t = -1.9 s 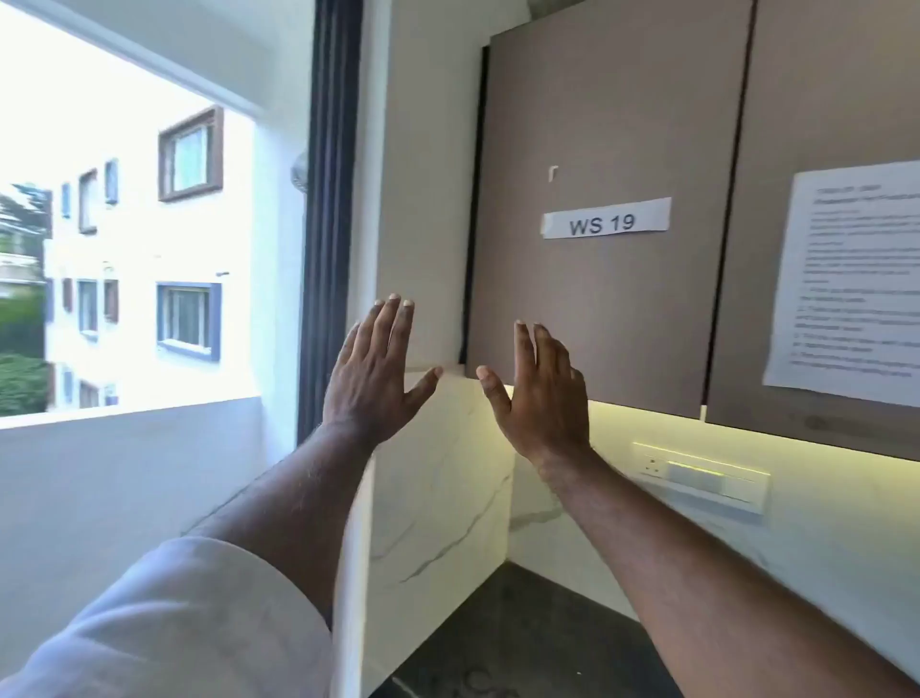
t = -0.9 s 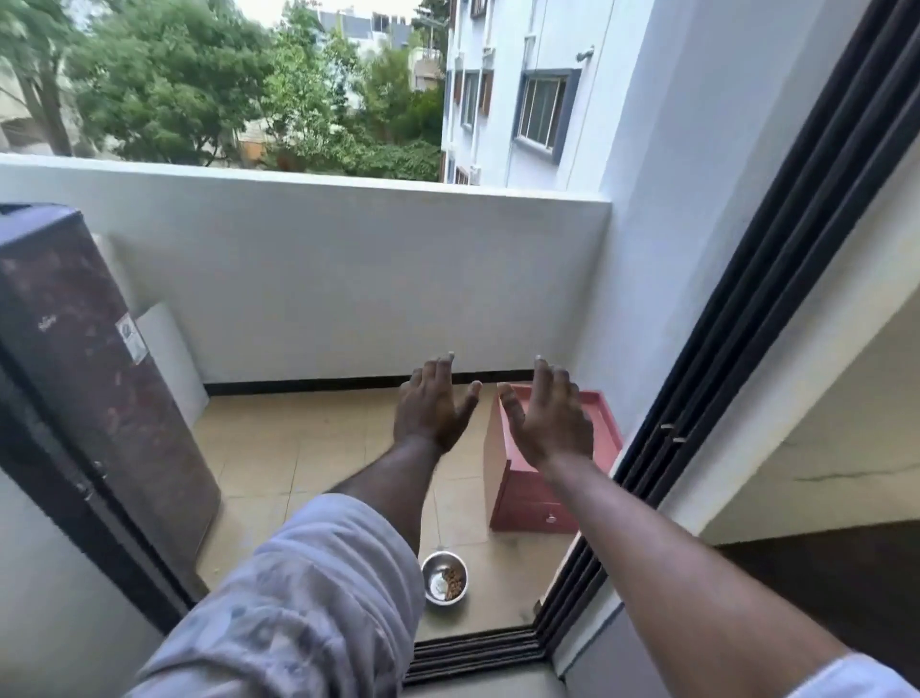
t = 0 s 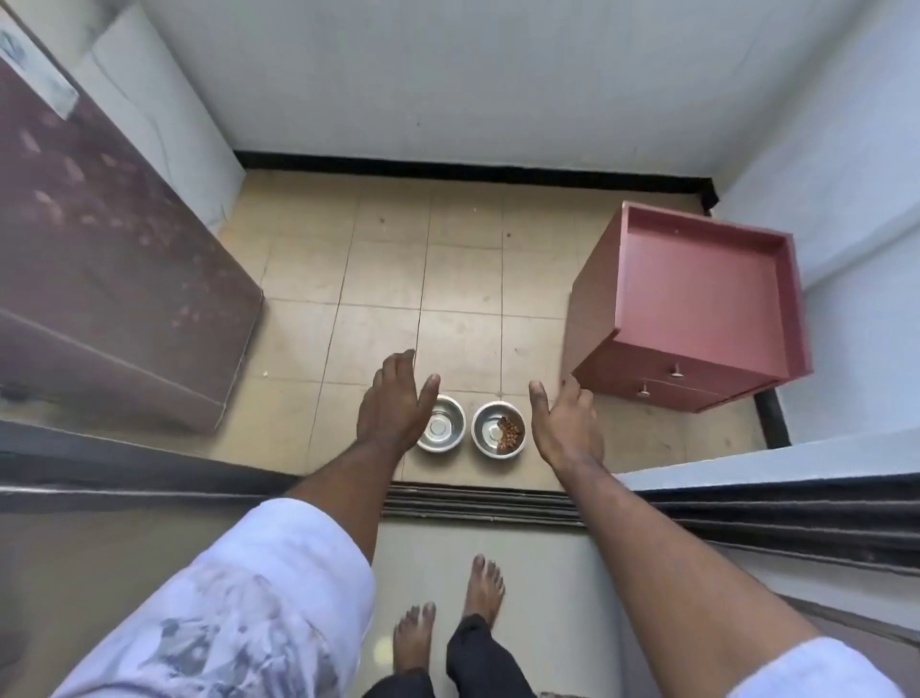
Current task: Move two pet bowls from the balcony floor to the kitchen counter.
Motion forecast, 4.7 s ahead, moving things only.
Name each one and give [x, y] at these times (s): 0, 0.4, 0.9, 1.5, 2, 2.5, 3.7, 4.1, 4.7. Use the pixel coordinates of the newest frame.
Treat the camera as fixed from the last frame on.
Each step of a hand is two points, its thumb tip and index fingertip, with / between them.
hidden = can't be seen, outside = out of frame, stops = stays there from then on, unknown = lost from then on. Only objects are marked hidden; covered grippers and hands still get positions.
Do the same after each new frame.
steel water bowl: [440, 425] [440, 425] [439, 426] [439, 426] [442, 397] [482, 370] outside outside outside
steel bowl with kibble: [499, 430] [499, 430] [498, 432] [503, 432] [517, 411] [617, 418] outside hidden hidden
left hand: [432, 373]/[408, 351] [426, 412]/[412, 396] [420, 449]/[406, 443] [420, 442]/[414, 437] [416, 417]/[413, 409] [432, 392]/[431, 380] outside outside outside
right hand: [538, 378]/[571, 376] [519, 411]/[541, 417] [502, 447]/[514, 457] [509, 458]/[512, 450] [531, 433]/[535, 428] [632, 471]/[644, 458] outside outside outside

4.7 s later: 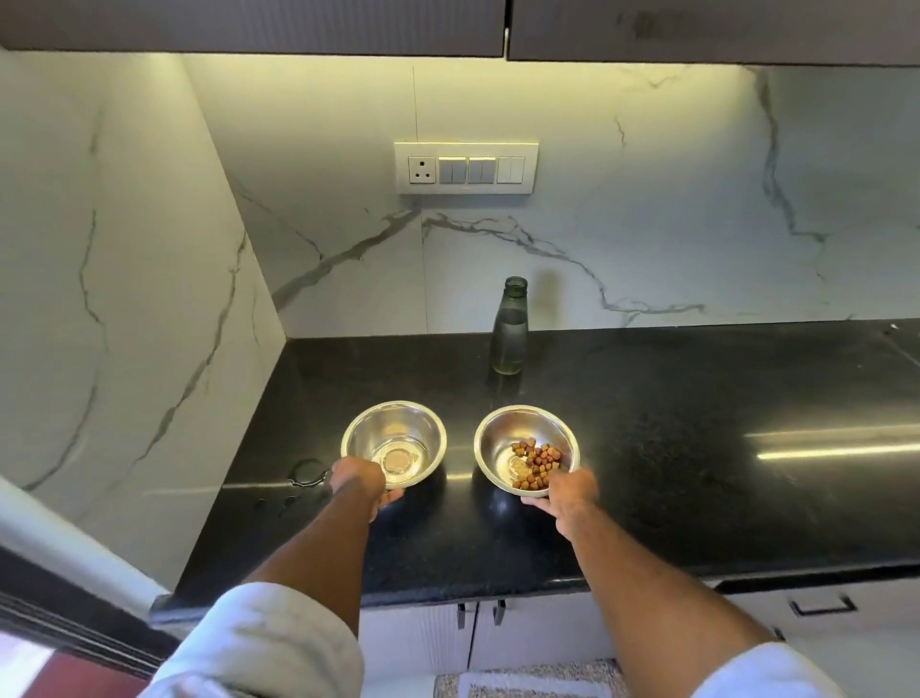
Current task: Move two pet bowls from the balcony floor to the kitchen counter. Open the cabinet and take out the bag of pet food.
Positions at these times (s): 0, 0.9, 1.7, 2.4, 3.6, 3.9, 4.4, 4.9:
brown cabinet door labeled WS 19: [259, 26] [259, 26] [259, 26] outside hidden hidden hidden hidden
left hand: [358, 476]/[353, 471] [355, 477]/[352, 471] [336, 328]/[293, 301] [336, 67]/outside [371, 87]/outside [117, 28]/outside outside outside
right hand: [552, 483]/[557, 468] [541, 468]/[544, 459] [536, 327]/[566, 334] outside/[466, 40] outside/[368, 22] outside/[87, 60] unknown

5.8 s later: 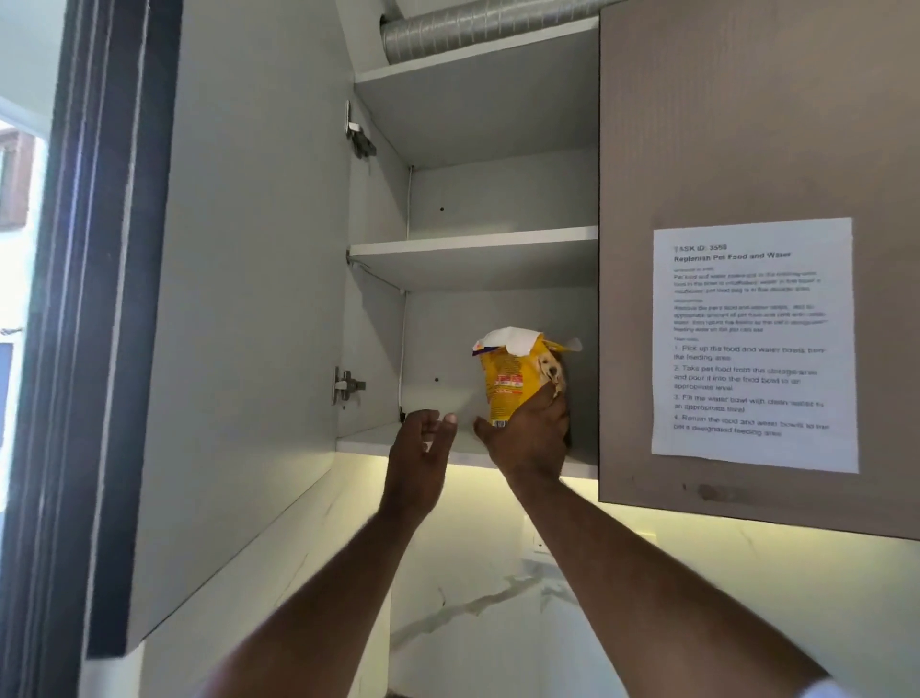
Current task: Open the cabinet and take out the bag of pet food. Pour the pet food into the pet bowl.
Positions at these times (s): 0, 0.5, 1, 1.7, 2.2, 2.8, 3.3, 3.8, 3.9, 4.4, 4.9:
yellow pet food bag: [522, 381] [525, 378] [528, 387] [547, 449] [685, 663] outside outside outside outside outside outside
left hand: [453, 421]/[446, 424] [444, 396]/[431, 394] [453, 404]/[442, 400] [498, 454]/[527, 426] outside/[653, 639] outside outside outside outside outside outside/[449, 664]
right hand: [467, 422]/[550, 386] [466, 412]/[559, 378] [491, 418]/[559, 386] [538, 506]/[583, 424] outside/[710, 665] outside outside outside outside outside outside/[714, 693]

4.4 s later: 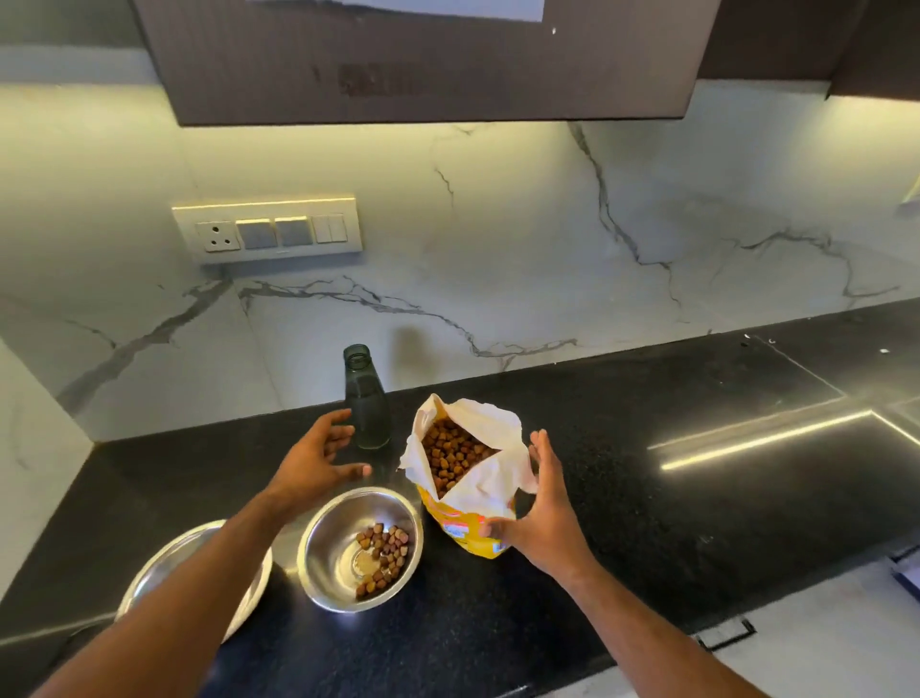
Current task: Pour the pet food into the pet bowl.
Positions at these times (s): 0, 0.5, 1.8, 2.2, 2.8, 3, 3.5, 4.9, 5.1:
yellow pet food bag: [467, 475] [467, 475] [467, 475] [467, 475] [467, 475] [467, 475] [467, 475] [470, 452] [478, 451]
left hand: [369, 478]/[354, 417] [84, 466]/outside unknown
right hand: [472, 523]/[539, 428] [261, 555]/[345, 346] unknown

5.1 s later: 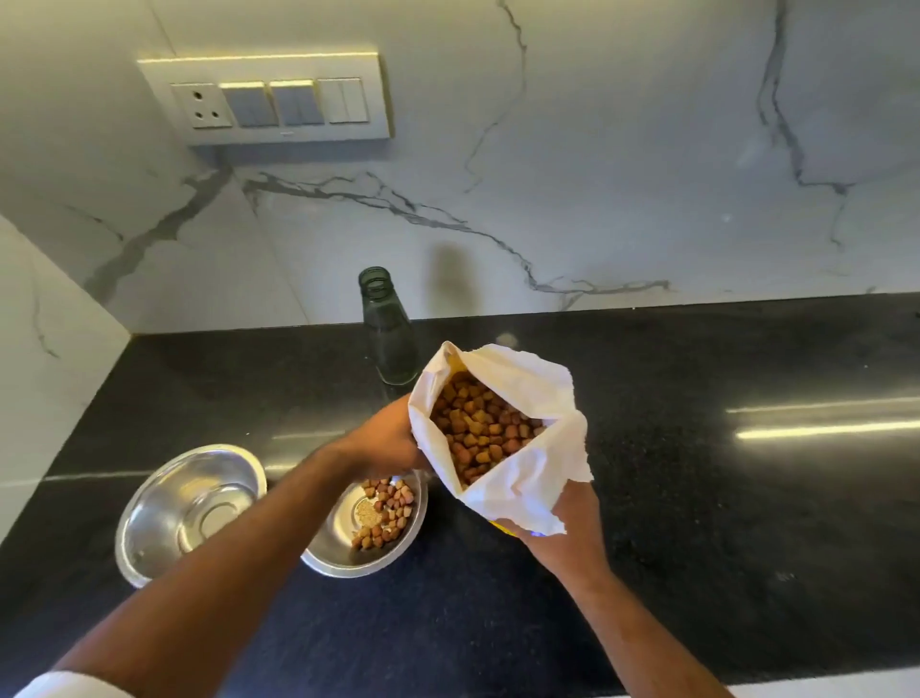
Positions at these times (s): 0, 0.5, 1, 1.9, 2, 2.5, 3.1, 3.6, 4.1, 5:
yellow pet food bag: [499, 439] [431, 529] [425, 569] [409, 536] [403, 534] [393, 536] [417, 535] [426, 538] [436, 544] [477, 503]
left hand: [460, 463]/[467, 406] [420, 570]/[410, 480] [434, 602]/[426, 532] [440, 573]/[448, 528] [437, 572]/[443, 528] [430, 570]/[439, 525] [447, 570]/[457, 531] [455, 578]/[465, 535] [461, 585]/[467, 540] [488, 573]/[454, 497]
right hand: [484, 504]/[527, 436] [445, 608]/[485, 486] [419, 630]/[447, 484] [380, 557]/[394, 449] [372, 556]/[387, 448] [360, 552]/[369, 445] [379, 551]/[387, 446] [388, 555]/[394, 448] [400, 565]/[408, 463] [500, 595]/[504, 473]

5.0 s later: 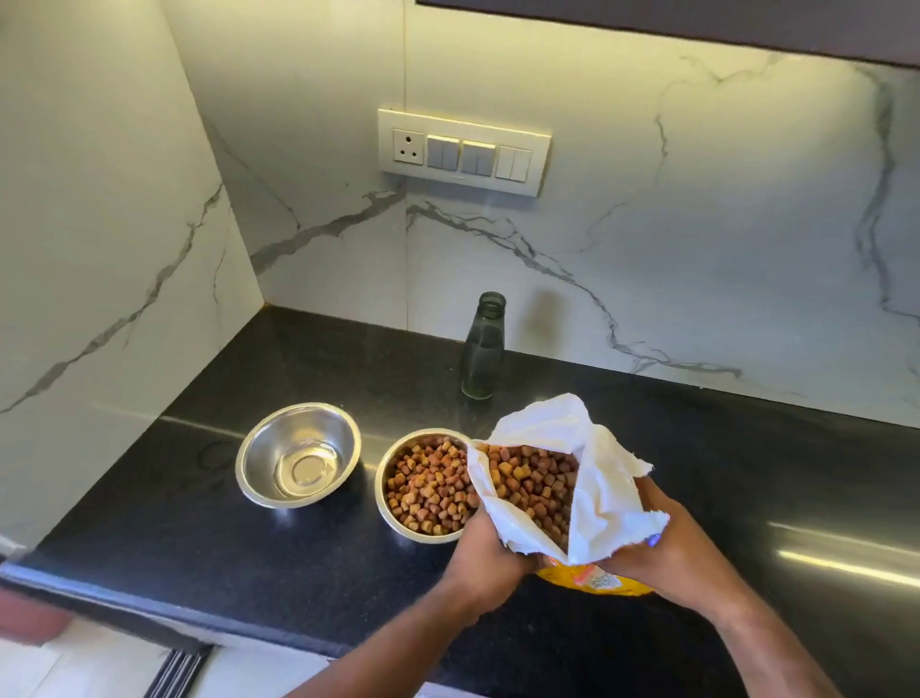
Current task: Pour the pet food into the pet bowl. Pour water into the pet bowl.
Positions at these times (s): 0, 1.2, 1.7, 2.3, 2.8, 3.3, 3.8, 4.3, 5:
yellow pet food bag: [563, 494] [583, 475] [583, 476] [585, 454] stops
dark green glass bottle: [483, 347] [483, 347] [483, 347] [483, 347] [485, 342] [487, 353] [433, 356] [383, 389] [377, 413]
left hand: [555, 561]/[534, 491] [549, 489]/[544, 436] [549, 492]/[539, 434] [468, 441]/[449, 383] [410, 381]/[388, 348] [396, 355]/[381, 338] [286, 385]/[276, 372] [267, 478]/[238, 442] [274, 505]/[252, 446]
right hand: [579, 568]/[593, 473] [583, 510]/[604, 485] [576, 521]/[621, 481] [525, 436]/[610, 371] [442, 345]/[514, 335] [457, 352]/[500, 340] [391, 374]/[429, 337] [354, 431]/[363, 364] [379, 432]/[345, 379]

